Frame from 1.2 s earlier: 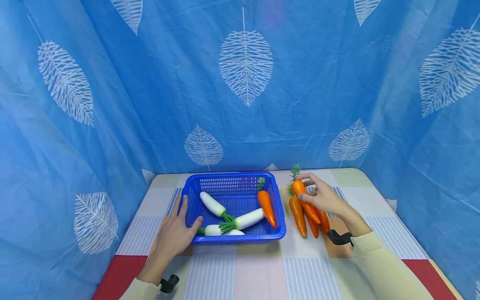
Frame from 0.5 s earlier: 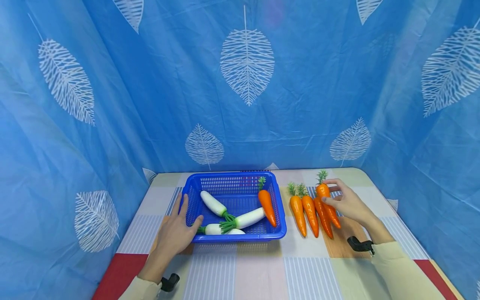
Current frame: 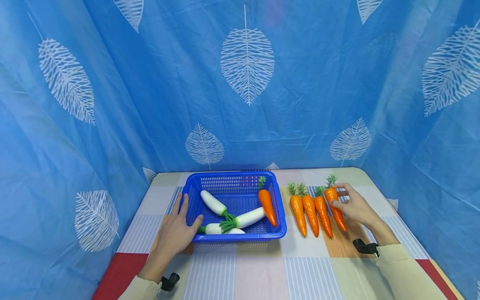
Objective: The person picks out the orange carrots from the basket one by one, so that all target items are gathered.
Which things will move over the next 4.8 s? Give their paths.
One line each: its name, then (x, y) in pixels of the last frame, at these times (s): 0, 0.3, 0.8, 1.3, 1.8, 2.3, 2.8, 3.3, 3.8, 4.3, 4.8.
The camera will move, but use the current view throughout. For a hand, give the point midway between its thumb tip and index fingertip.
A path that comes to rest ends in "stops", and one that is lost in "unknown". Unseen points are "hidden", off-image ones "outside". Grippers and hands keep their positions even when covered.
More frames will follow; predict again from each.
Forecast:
orange toy carrot: (267, 205) (267, 205) (267, 205) (267, 205) (267, 205) (267, 205) (267, 205) (267, 205) (267, 205) (267, 207) (257, 206)
right hand: (334, 195) (336, 197) (335, 200) (334, 201) (336, 202) (339, 201) (326, 193) (297, 187) (268, 187) (254, 195) (251, 205)

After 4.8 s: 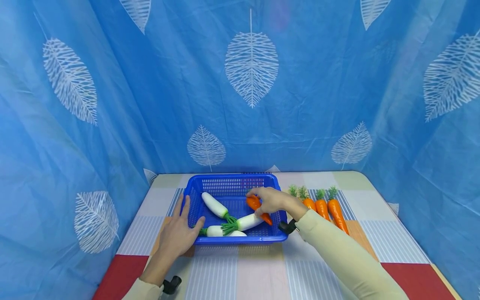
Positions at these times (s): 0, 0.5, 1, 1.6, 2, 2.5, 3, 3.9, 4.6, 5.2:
orange toy carrot: (259, 208) (253, 208) (250, 203) (254, 195) (263, 190) (285, 187) (311, 189) (347, 205) (354, 213) (350, 214)
right hand: (253, 208) (253, 207) (252, 202) (254, 194) (262, 190) (284, 186) (309, 189) (347, 199) (356, 207) (352, 208)

